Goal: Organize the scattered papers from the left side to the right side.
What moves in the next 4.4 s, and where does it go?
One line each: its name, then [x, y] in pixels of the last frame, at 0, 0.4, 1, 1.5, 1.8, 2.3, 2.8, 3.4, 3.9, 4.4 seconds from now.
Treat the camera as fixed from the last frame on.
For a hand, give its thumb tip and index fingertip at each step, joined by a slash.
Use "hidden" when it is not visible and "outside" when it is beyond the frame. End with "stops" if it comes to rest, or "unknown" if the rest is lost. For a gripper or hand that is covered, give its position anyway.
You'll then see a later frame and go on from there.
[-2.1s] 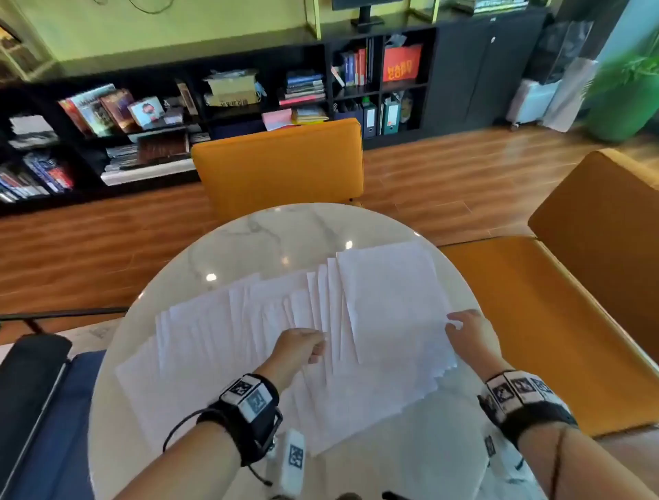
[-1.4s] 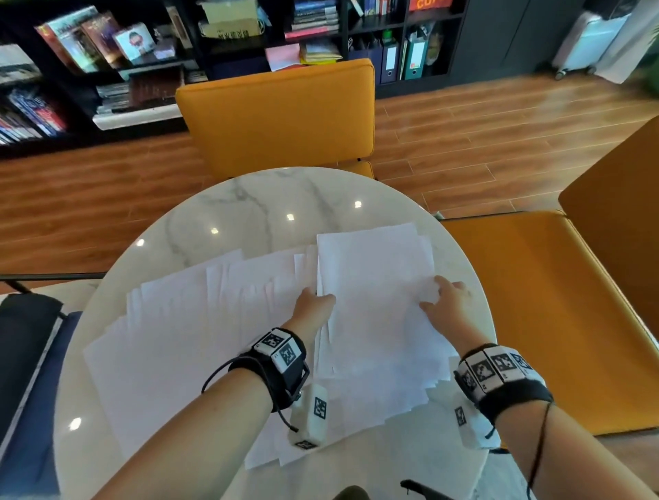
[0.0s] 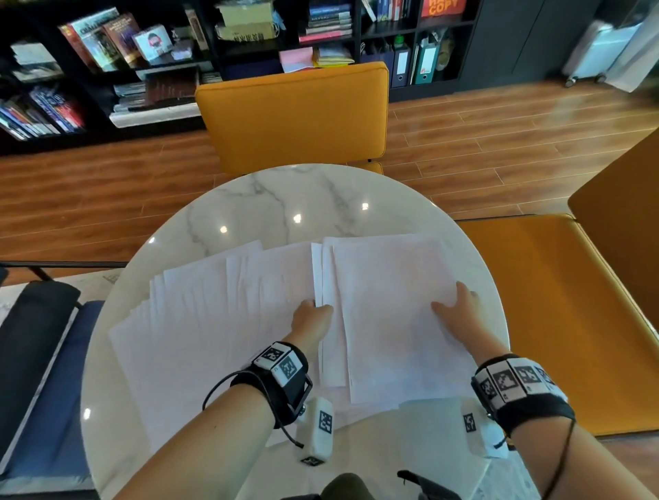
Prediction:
stack of white paper sheets: [395, 318] [385, 327] [385, 344] [371, 344] [365, 348] [358, 329] [359, 354] [353, 355] [343, 343] [342, 362]
left hand: [327, 310]/[329, 312] [343, 322]/[341, 306] [326, 338]/[328, 332] [309, 334]/[292, 326] [316, 334]/[303, 319] [311, 320]/[311, 300] [283, 334]/[272, 317] [299, 328]/[289, 313] [290, 314]/[278, 300] [256, 351]/[244, 333]
right hand: [434, 302]/[456, 284] [422, 306]/[437, 291] [423, 319]/[429, 307] [414, 318]/[426, 306] [405, 322]/[415, 308] [398, 316]/[413, 300] [401, 330]/[404, 327] [399, 330]/[402, 309] [385, 322]/[407, 296] [379, 332]/[394, 315]

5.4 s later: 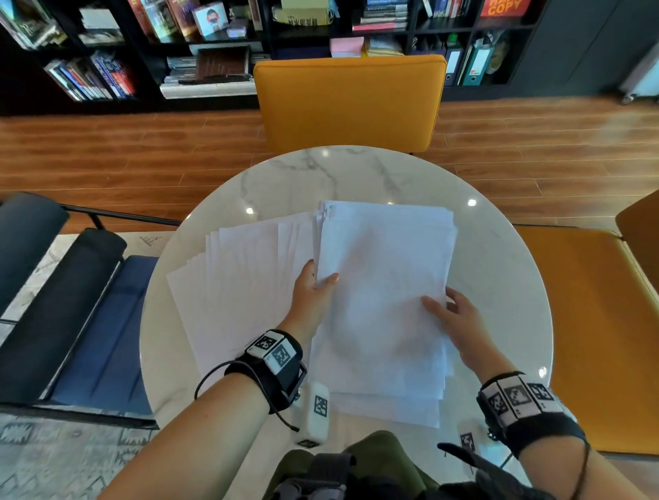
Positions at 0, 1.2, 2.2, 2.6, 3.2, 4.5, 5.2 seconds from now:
stack of white paper sheets: [381, 307] [358, 316] [358, 310] [353, 321] [348, 322] [340, 313] [333, 323]
left hand: [335, 274]/[326, 263] [299, 276]/[294, 278] [315, 279]/[308, 274] [278, 287]/[265, 279] [253, 298]/[239, 292] [293, 272]/[282, 259] [224, 298]/[209, 291]
right hand: [424, 299]/[432, 289] [391, 301]/[409, 287] [386, 289]/[389, 284] [387, 301]/[391, 296] [383, 297]/[400, 277] [371, 292]/[378, 285] [369, 288]/[385, 274]

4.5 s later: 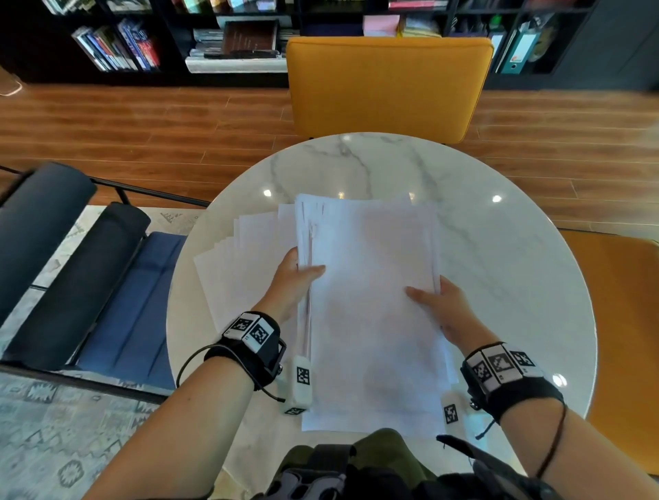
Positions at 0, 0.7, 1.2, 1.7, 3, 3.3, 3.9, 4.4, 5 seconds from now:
stack of white paper sheets: [371, 311] [361, 320] [354, 319] [344, 315] [338, 330] [335, 328] [328, 326] [332, 316] [334, 332]
left hand: [326, 265]/[314, 250] [251, 286]/[236, 276] [262, 276]/[256, 264] [285, 268]/[287, 268] [256, 288]/[256, 276] [253, 291]/[234, 286] [263, 269]/[271, 280] [285, 278]/[281, 265] [256, 308]/[236, 307]
right hand: [405, 292]/[411, 285] [402, 287]/[418, 273] [395, 287]/[410, 275] [383, 289]/[393, 277] [377, 297]/[381, 290] [372, 296]/[379, 291] [368, 298]/[373, 288] [371, 292]/[387, 279] [368, 301]/[374, 286]

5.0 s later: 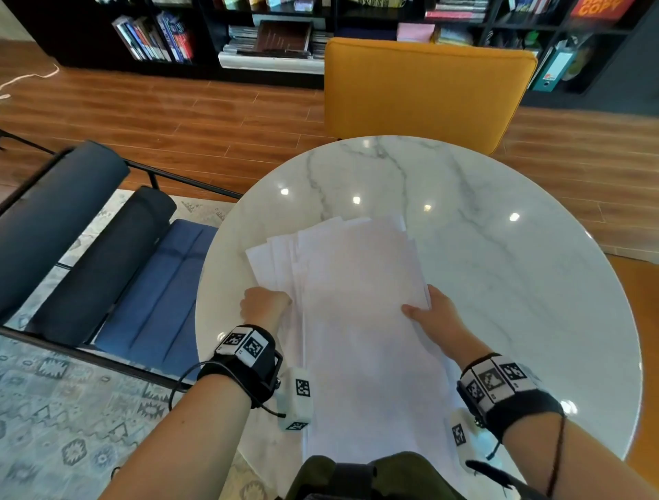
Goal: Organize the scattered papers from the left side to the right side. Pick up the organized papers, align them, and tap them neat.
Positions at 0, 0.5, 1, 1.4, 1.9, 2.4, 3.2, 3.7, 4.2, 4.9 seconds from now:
stack of white paper sheets: [364, 334] [362, 333] [365, 328] [373, 304] [410, 217] [441, 148] [434, 202] [427, 208] [431, 219] [438, 240]
left hand: [287, 303]/[265, 301] [305, 269]/[310, 265] [320, 275]/[319, 251] [330, 255]/[331, 231] [354, 178]/[347, 152] [369, 144]/[355, 107] [374, 193]/[367, 176] [363, 188]/[350, 169] [368, 197]/[350, 173] [380, 197]/[362, 179]
right hand: [403, 305]/[409, 291] [398, 293]/[409, 283] [404, 296]/[408, 272] [414, 285]/[439, 267] [462, 210]/[468, 197] [490, 186]/[496, 170] [473, 223]/[478, 208] [481, 215]/[491, 198] [487, 212]/[493, 201] [494, 220]/[511, 198]

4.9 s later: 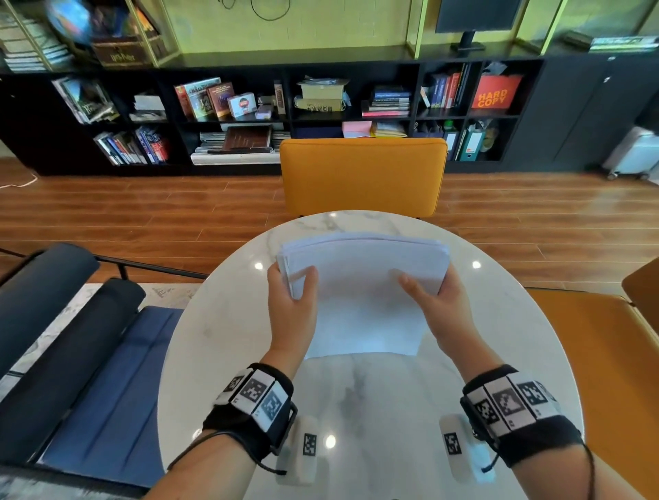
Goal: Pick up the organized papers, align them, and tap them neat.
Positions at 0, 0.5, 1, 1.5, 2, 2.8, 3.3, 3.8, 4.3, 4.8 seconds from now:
stack of white paper sheets: [362, 295] [368, 297] [368, 297] [373, 318] [366, 298] [360, 292] [369, 304] [366, 308] [364, 311] [367, 315]
left hand: [310, 265]/[295, 253] [312, 269]/[305, 261] [313, 261]/[300, 251] [322, 287]/[320, 280] [320, 287]/[314, 277] [347, 254]/[357, 251] [300, 266]/[273, 251] [296, 295]/[284, 292] [290, 284]/[283, 282] [300, 306]/[295, 297]
right hand: [401, 273]/[413, 254] [407, 276]/[416, 260] [401, 276]/[410, 258] [400, 298]/[405, 291] [398, 293]/[400, 289] [413, 253]/[412, 232] [438, 278]/[435, 270] [424, 297]/[423, 285] [422, 293]/[422, 283] [425, 311]/[424, 300]

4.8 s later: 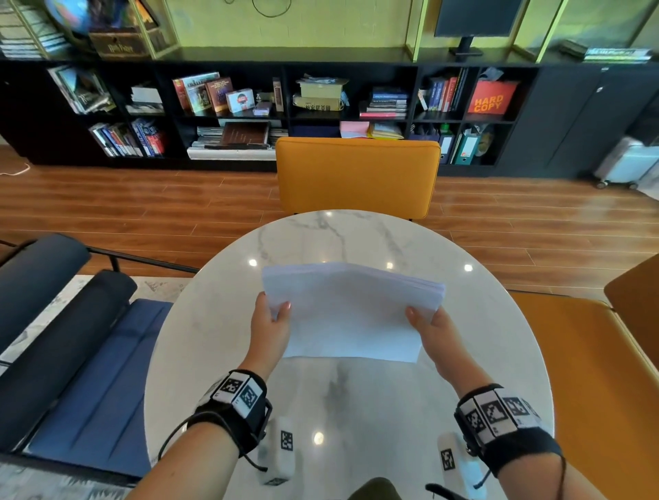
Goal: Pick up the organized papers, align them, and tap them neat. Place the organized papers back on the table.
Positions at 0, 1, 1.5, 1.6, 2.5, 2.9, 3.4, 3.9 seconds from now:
stack of white paper sheets: [351, 312] [349, 292] [347, 299] [347, 298] [349, 301] [348, 299] [350, 305] [351, 282]
left hand: [287, 302]/[282, 293] [292, 243]/[253, 214] [294, 285]/[290, 276] [290, 283]/[291, 277] [289, 281]/[293, 277] [295, 297]/[293, 285] [301, 311]/[300, 301] [297, 312]/[297, 319]
right hand: [408, 310]/[407, 300] [397, 250]/[394, 243] [383, 289]/[391, 273] [387, 284]/[390, 269] [394, 279]/[406, 279] [382, 307]/[383, 300] [385, 320]/[385, 319] [384, 307]/[384, 311]

